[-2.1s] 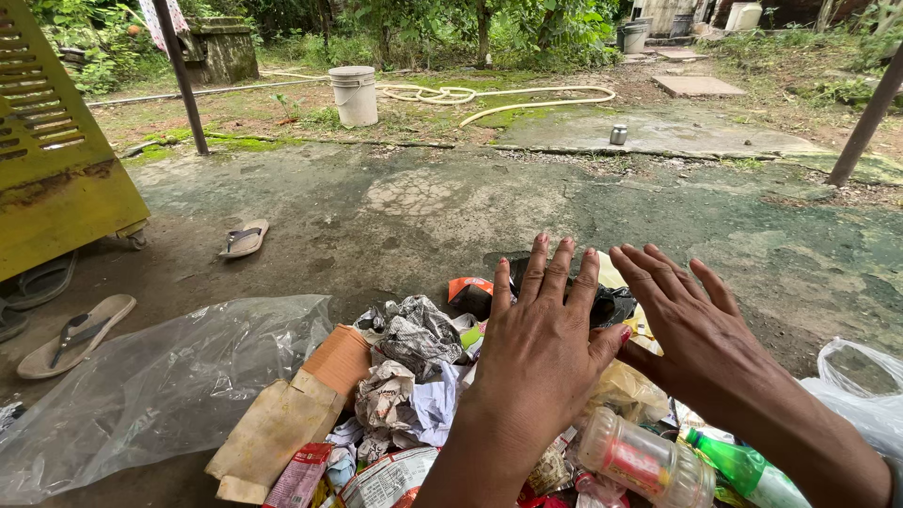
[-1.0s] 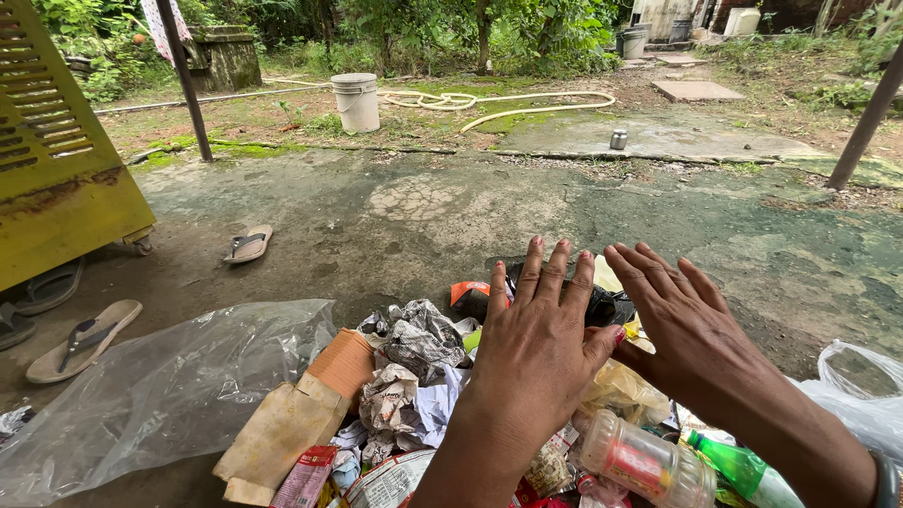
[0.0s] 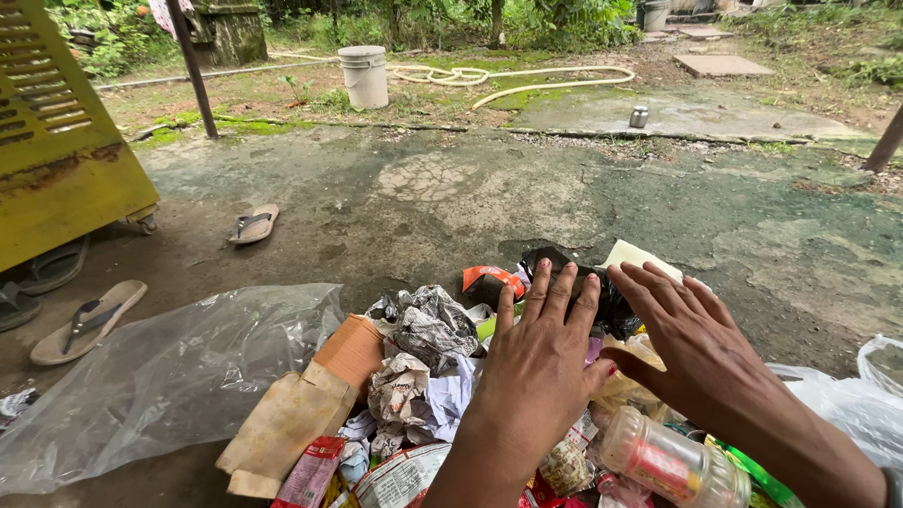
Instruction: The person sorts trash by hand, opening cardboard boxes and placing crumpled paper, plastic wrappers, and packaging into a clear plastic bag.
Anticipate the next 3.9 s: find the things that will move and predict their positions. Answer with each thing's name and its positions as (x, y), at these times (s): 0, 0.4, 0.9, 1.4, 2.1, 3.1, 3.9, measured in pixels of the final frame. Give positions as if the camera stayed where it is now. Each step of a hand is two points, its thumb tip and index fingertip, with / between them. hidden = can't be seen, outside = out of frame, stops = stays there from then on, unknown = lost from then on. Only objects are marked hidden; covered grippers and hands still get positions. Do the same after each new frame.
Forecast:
left hand: (614, 368)/(590, 274) (606, 362)/(588, 277) (629, 381)/(617, 293) (647, 379)/(635, 291) (681, 353)/(669, 266) (496, 344)/(483, 281) (426, 377)/(404, 324)
right hand: (607, 358)/(612, 261) (598, 347)/(602, 259) (621, 365)/(616, 286) (645, 361)/(642, 282) (682, 329)/(685, 237) (509, 334)/(490, 268) (415, 368)/(410, 306)

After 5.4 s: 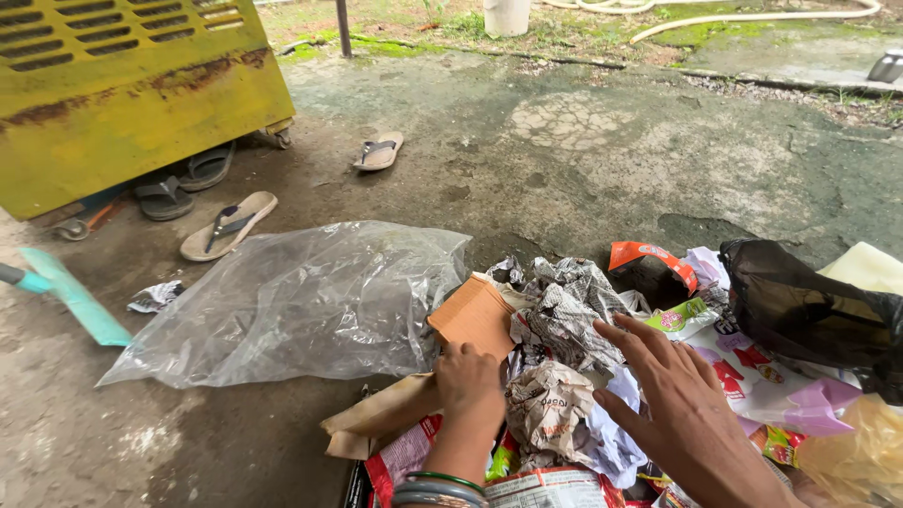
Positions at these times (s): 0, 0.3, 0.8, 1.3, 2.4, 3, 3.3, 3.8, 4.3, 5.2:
clear plastic bag: (303, 306) (303, 306) (303, 306) (303, 306) (303, 306) (303, 306) (303, 306) (297, 306) (316, 314) (680, 284)
flattened tan cardboard: (388, 412) (453, 362) (853, 450) outside (736, 367) (618, 383) (618, 371) (628, 373) (637, 370) (703, 277)
left hand: (484, 395)/(480, 370) (570, 354)/(572, 322) (755, 342)/(796, 260) (825, 327)/(816, 294) (631, 293)/(634, 241) (530, 339)/(526, 305) (483, 335)/(489, 338) (426, 306)/(436, 299) (425, 295)/(431, 254) (626, 238)/(678, 212)
right hand: (596, 395)/(598, 313) (618, 410)/(653, 300) (834, 401)/(831, 355) outside (792, 365)/(826, 284) (679, 392)/(662, 351) (685, 397)/(676, 371) (675, 387)/(663, 362) (704, 383)/(678, 351) (787, 322)/(763, 271)

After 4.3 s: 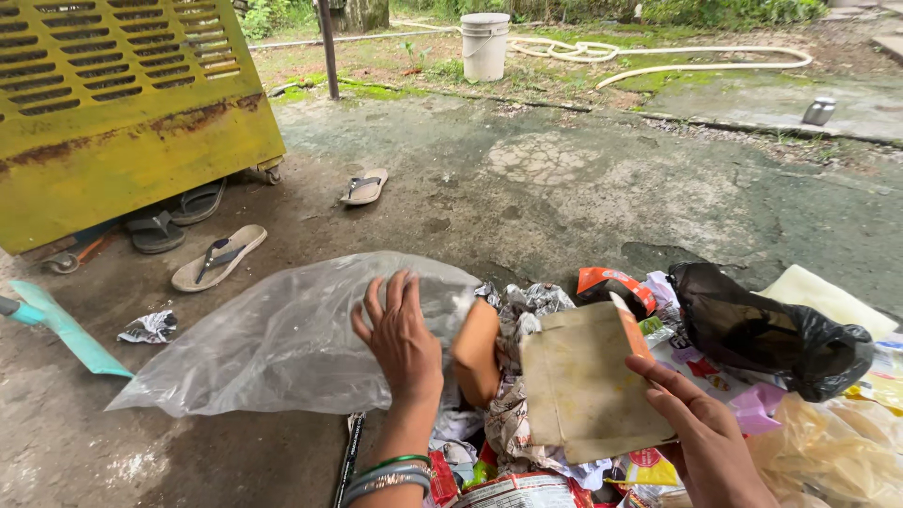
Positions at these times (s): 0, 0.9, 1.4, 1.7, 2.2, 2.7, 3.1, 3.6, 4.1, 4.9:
clear plastic bag: (303, 339) (657, 294) (459, 271) (303, 320) (384, 350) (481, 313) (495, 308) (502, 312) (480, 312) (483, 313)
flattened tan cardboard: (593, 381) (644, 295) (415, 320) (241, 339) (329, 366) (423, 314) (430, 300) stops
crumpled bluish-white paper: (581, 470) (581, 470) (581, 470) (581, 470) (581, 470) (681, 374) (766, 385) (618, 345) (445, 334) (445, 334)
crumpled beige newspaper: (508, 421) (508, 421) (508, 421) (508, 421) (508, 421) (508, 421) (508, 421) (508, 421) (508, 421) (695, 357)
left hand: (406, 319)/(410, 281) (575, 266)/(615, 243) (376, 210)/(346, 91) (408, 250)/(410, 183) (463, 290)/(468, 246) (489, 279)/(522, 208) (513, 298)/(555, 246) (512, 306)/(559, 242) (506, 307)/(546, 247) (516, 316)/(558, 252)
right hand: (652, 392)/(631, 365) (708, 334)/(693, 292) (677, 383)/(652, 352) (664, 411)/(643, 384) (564, 475)/(562, 452) (674, 414)/(704, 377) (755, 406)/(779, 376) (619, 369)/(634, 346) (610, 444)/(607, 435) (734, 408)/(753, 390)

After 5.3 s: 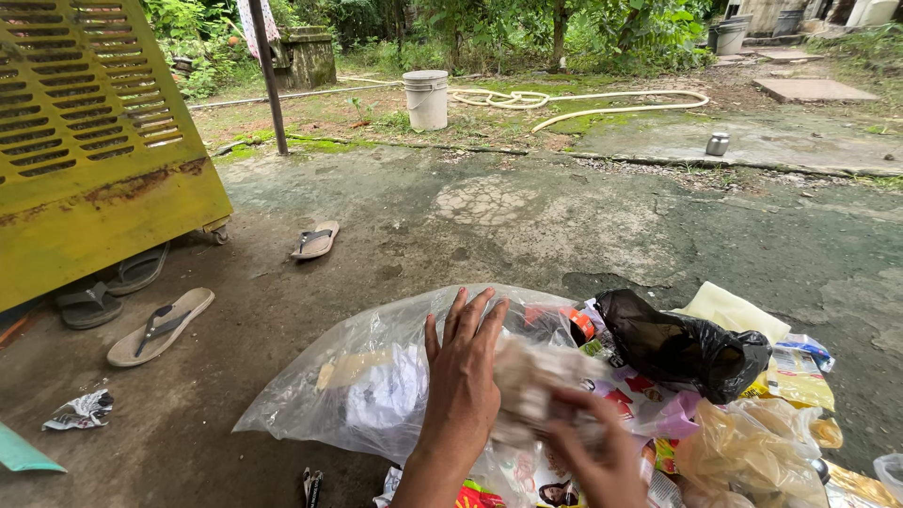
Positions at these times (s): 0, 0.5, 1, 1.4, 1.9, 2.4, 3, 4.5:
clear plastic bag: (402, 374) (383, 363) (350, 399) (368, 377) (378, 368) (379, 390) (376, 403) (345, 409)
flattened tan cardboard: (350, 370) (306, 381) (306, 398) (299, 379) stops
crumpled bluish-white paper: (387, 391) (346, 415) (307, 438) (314, 414) stops
crumpled beige newspaper: (539, 388) (415, 401) (340, 444) (335, 433) stops
crumpled grey newspaper: (504, 367) (504, 367) (504, 367) (504, 367) (515, 345) (610, 334) (685, 347) (434, 406)
left hand: (466, 358)/(497, 303) (338, 320)/(324, 246) (370, 339)/(365, 263) (411, 339)/(413, 272) (466, 348)/(437, 285) (467, 366)/(455, 305) (493, 376)/(472, 332) (372, 397)/(391, 321)
right hand: (551, 426)/(559, 397) (623, 404)/(628, 371) (569, 432)/(567, 384) (557, 427)/(541, 390) (532, 444)/(526, 395) (646, 374)/(670, 333) (752, 366)/(769, 342) (568, 422)/(571, 398)

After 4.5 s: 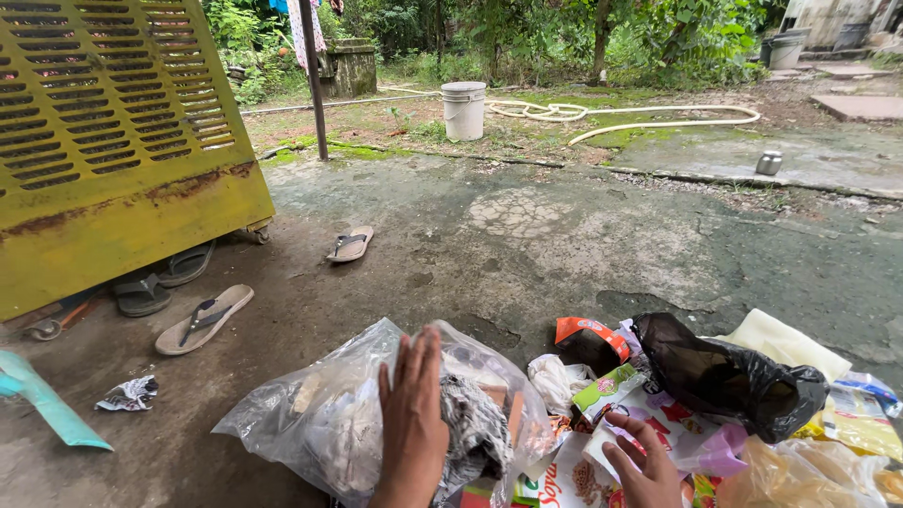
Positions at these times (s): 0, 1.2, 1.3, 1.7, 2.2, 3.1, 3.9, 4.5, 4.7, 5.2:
clear plastic bag: (381, 416) (377, 411) (378, 411) (390, 421) (382, 424) (372, 418) (377, 425) (377, 425) (386, 424) (353, 422)
orange-brown cardboard box: (508, 412) (510, 402) (547, 397) (681, 375) (618, 441) (337, 416) (358, 430) stops
left hand: (407, 405)/(429, 329) (421, 398)/(428, 322) (431, 399)/(438, 326) (476, 409)/(494, 338) (492, 411)/(506, 346) (434, 404)/(461, 331) (552, 408)/(563, 374) (563, 490)/(575, 433) (543, 494)/(549, 423) (481, 458)/(489, 396)
right hand: (607, 447)/(611, 421) (522, 454)/(531, 422) (563, 430)/(573, 400) (710, 410)/(748, 387) (659, 492)/(695, 442) (476, 481)/(475, 449) (660, 442)/(659, 419) (616, 458)/(611, 429) (601, 455)/(593, 425) (579, 467)/(566, 435)

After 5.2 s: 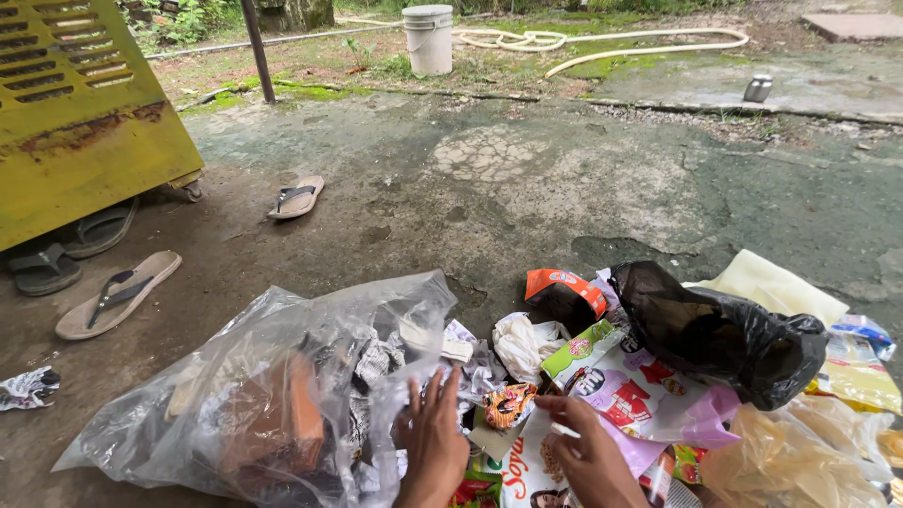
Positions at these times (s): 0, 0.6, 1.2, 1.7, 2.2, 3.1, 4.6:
small white paper receipt: hidden hidden hidden hidden (552, 398) (566, 375) hidden
left hand: (439, 434)/(447, 362) (447, 447)/(467, 389) (496, 449)/(512, 397) (495, 463)/(493, 414) (502, 461)/(497, 381) (480, 448)/(479, 365) (525, 471)/(522, 399)
right hand: (551, 439)/(536, 403) (533, 471)/(516, 425) (573, 494)/(544, 439) (504, 496)/(493, 451) (604, 444)/(591, 401) (595, 414)/(601, 384) (533, 453)/(532, 402)

